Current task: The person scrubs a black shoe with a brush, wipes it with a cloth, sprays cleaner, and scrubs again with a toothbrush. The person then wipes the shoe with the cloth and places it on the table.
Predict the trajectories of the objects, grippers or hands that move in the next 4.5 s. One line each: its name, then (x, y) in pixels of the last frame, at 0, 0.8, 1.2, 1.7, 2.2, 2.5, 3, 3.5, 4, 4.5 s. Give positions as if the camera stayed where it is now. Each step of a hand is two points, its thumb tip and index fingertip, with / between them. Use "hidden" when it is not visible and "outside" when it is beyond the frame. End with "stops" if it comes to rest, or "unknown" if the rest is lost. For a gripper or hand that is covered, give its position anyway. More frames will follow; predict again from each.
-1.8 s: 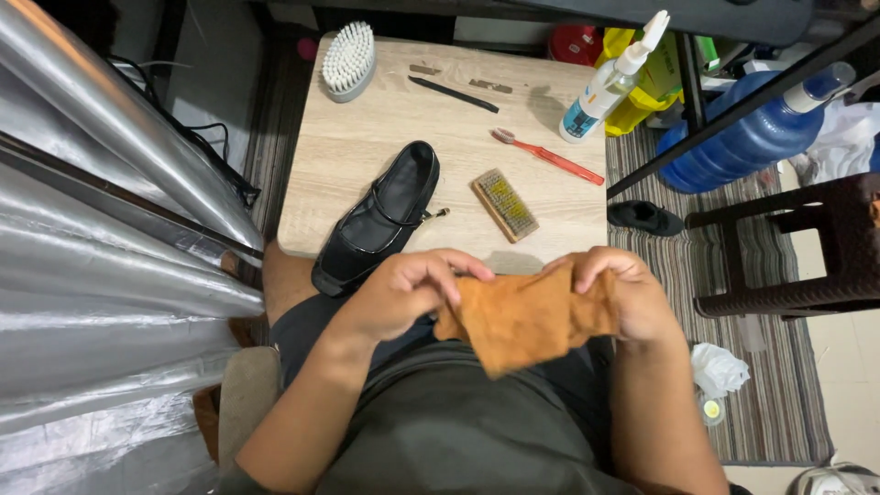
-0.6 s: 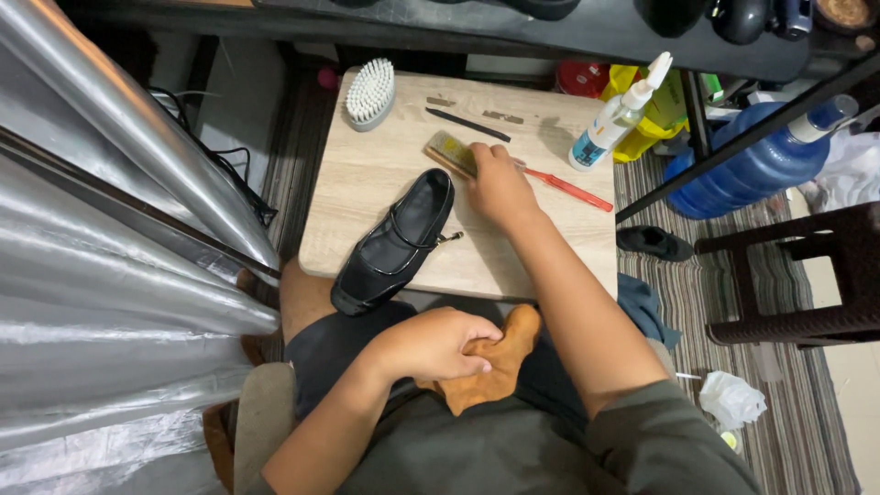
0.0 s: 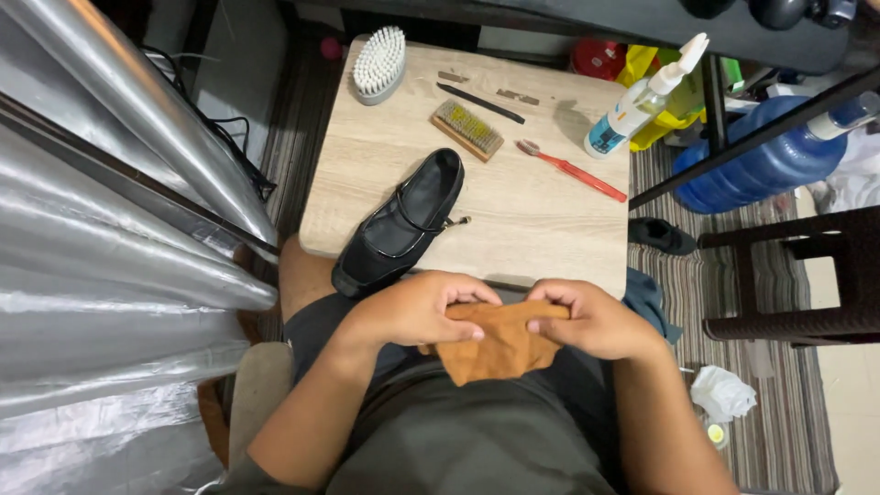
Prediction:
black strapped shoe: (400, 224) (418, 210) (376, 203) (309, 197) (244, 211) (282, 204) (268, 198) (358, 190) (409, 204) (417, 214)
orange cloth: (498, 340) (559, 225) (511, 212) (493, 205) (474, 197) (526, 204) (616, 216) (443, 233) (496, 320) (529, 322)
left hand: (479, 344)/(502, 311) (436, 263)/(391, 187) (401, 269)/(336, 198) (347, 296)/(262, 205) (302, 310)/(199, 222) (333, 312)/(230, 215) (318, 302)/(225, 212) (398, 291)/(296, 206) (428, 270)/(361, 191) (528, 355)/(520, 281)
right hand: (533, 327)/(528, 322) (571, 256)/(572, 215) (476, 250)/(508, 216) (326, 275)/(312, 242) (447, 224)/(475, 190) (299, 289)/(272, 229) (608, 237)/(625, 204) (446, 276)/(440, 240) (517, 284)/(508, 272) (540, 334)/(531, 310)

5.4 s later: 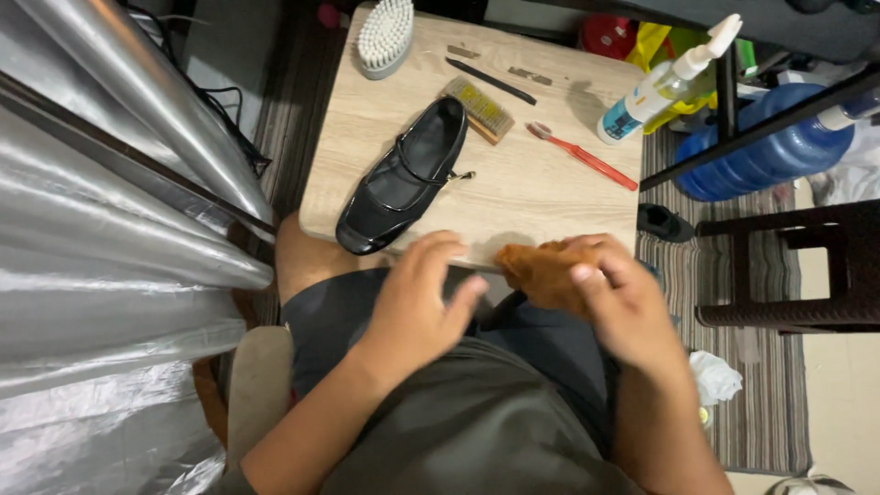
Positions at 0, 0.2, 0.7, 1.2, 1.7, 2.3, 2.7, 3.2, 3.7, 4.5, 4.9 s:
orange cloth: (547, 272) (528, 296) (663, 278) (586, 246) (553, 253) (518, 253) (534, 201) (602, 212) (594, 275) (588, 204) (470, 236)
left hand: (478, 279)/(465, 247) (541, 325)/(539, 238) (521, 321)/(513, 244) (576, 260)/(586, 205) (507, 193)/(495, 160) (532, 221)/(536, 208) (448, 183)/(463, 170) (445, 197)/(425, 221) (545, 227)/(570, 239) (429, 270)/(447, 275) (429, 222)/(460, 258)
right hand: (578, 266)/(576, 282) (539, 295)/(542, 298) (667, 238)/(666, 269) (577, 272)/(587, 232) (618, 242)/(619, 231) (541, 239)/(552, 200) (656, 191)/(671, 181) (795, 185)/(824, 180) (633, 199)/(644, 196) (853, 90)/(854, 113) (597, 180)/(522, 196)

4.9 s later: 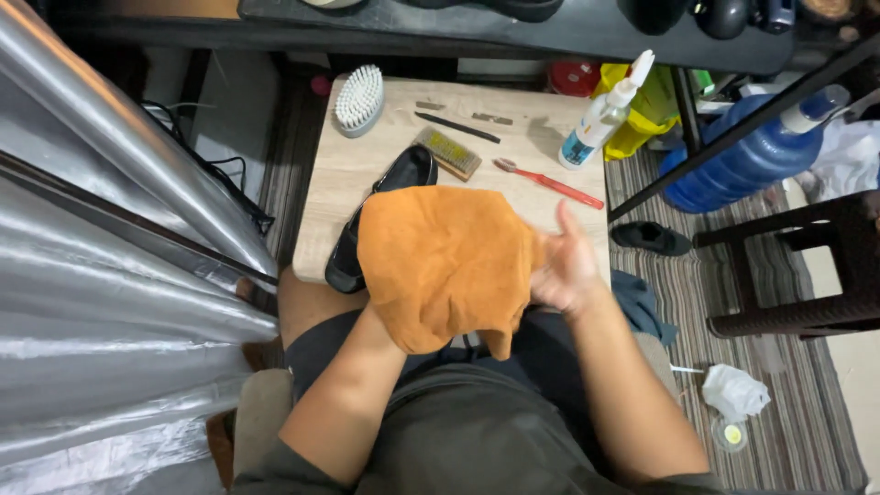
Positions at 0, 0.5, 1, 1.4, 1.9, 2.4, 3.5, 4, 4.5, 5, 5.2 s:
orange cloth: (447, 265) (464, 261) (561, 273) (559, 168) (511, 263) (516, 261) (453, 257) stops
left hand: (403, 255)/(438, 286) (400, 245)/(453, 285) (406, 245)/(454, 250) (406, 224)/(419, 202) (405, 314)/(406, 332) (417, 314)/(410, 301) (432, 306)/(397, 276) (401, 297)/(391, 286) (411, 298)/(396, 287) stops
right hand: (558, 202)/(494, 224) (583, 199)/(536, 205) (686, 183)/(659, 185) (729, 170)/(670, 132) (639, 275)/(629, 286) (641, 242)/(654, 239) (515, 278)/(492, 257) (496, 292)/(488, 269) (441, 313)/(432, 279) (420, 322)/(420, 290) (420, 310)/(428, 300)

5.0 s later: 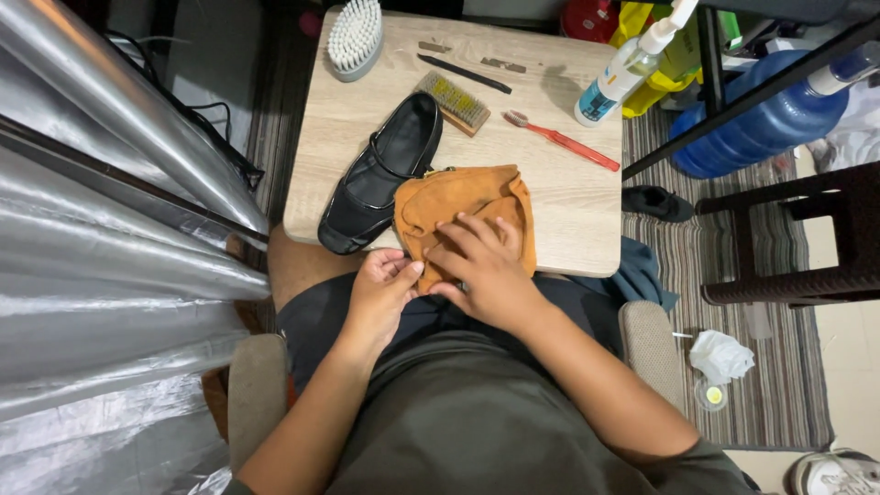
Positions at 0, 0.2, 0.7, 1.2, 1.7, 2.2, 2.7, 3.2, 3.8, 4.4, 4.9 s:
black strapped shoe: (381, 175) (381, 175) (381, 175) (381, 175) (381, 175) (381, 175) (381, 175) (381, 175) (381, 175) (381, 175) (366, 161)
orange cloth: (462, 223) (464, 222) (459, 222) (512, 226) (530, 220) (531, 225) (573, 183) (512, 218) (525, 198) (509, 176) (489, 193)
left hand: (421, 262)/(402, 252) (419, 264)/(401, 251) (432, 261)/(421, 251) (434, 275)/(427, 260) (530, 204)/(519, 166) (534, 219)/(515, 206) (540, 128)/(521, 121) (458, 275)/(476, 256) (481, 213)/(481, 193) (498, 228)/(500, 195) (455, 153)/(428, 111)
right hand: (429, 292)/(429, 258) (429, 279)/(436, 268) (473, 249)/(471, 253) (651, 272)/(664, 295) (547, 261)/(514, 273) (571, 248)/(567, 262) (655, 176)/(647, 194) (580, 272)/(569, 275) (603, 199)/(596, 214) (518, 204)/(527, 161) (487, 208)/(493, 181)

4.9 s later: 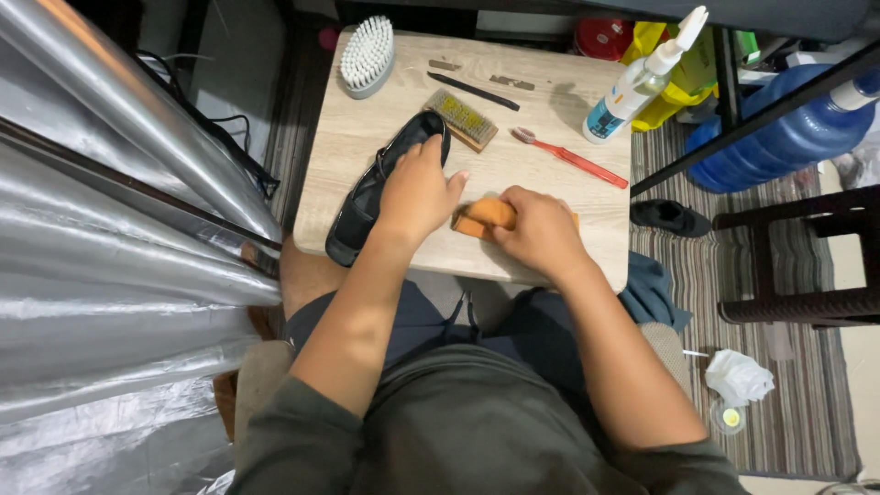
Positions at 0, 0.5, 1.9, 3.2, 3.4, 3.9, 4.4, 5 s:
black strapped shoe: (375, 190) (468, 192) (493, 219) (473, 285) (459, 284) (469, 263) (456, 244) (486, 259)
orange cloth: (498, 219) (628, 215) (504, 255) (546, 259) (497, 306) (510, 317) (508, 278) (557, 229)
left hand: (464, 180)/(438, 139) (472, 164)/(487, 166) (399, 209)/(523, 180) (350, 222)/(471, 289) (368, 221)/(465, 287) (413, 208)/(457, 275) (430, 192)/(459, 256) (445, 190)/(463, 264)
right hand: (496, 234)/(502, 207) (650, 195)/(649, 164) (490, 295)/(464, 267) (558, 268)/(540, 228) (495, 340)/(479, 298) (525, 391)/(495, 313) (507, 289)/(496, 279) (597, 226)/(635, 183)

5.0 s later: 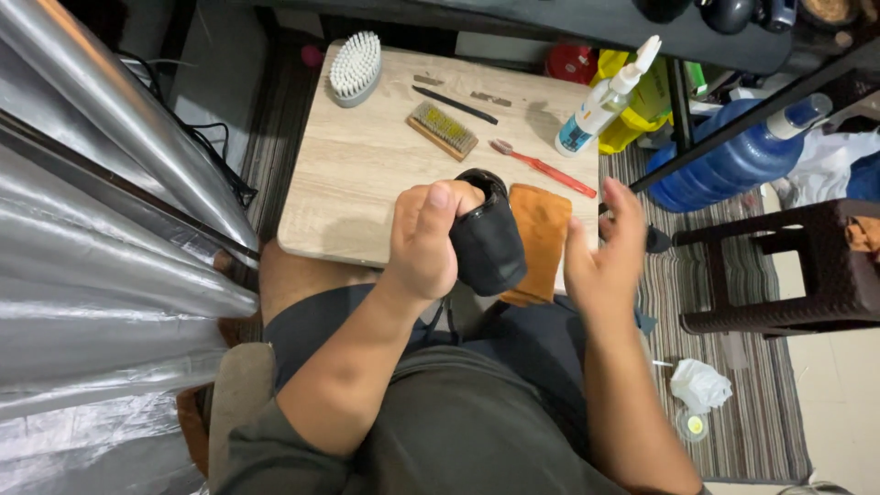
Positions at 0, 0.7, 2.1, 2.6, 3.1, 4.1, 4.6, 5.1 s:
black strapped shoe: (484, 237) (493, 241) (412, 212) (441, 203) (444, 170) (443, 210) (442, 226) (437, 221)
spray bottle with blue label: (597, 110) (597, 110) (597, 110) (597, 110) (597, 110) (535, 355) (525, 353) (560, 297)
left hand: (448, 172)/(460, 245) (456, 175)/(463, 246) (366, 198)/(416, 205) (395, 209)/(423, 179) (403, 163)/(444, 192) (431, 168)/(400, 215) (424, 170)/(410, 240) (416, 167)/(407, 238)
right hand: (577, 222)/(610, 182) (527, 279)/(527, 277) unknown

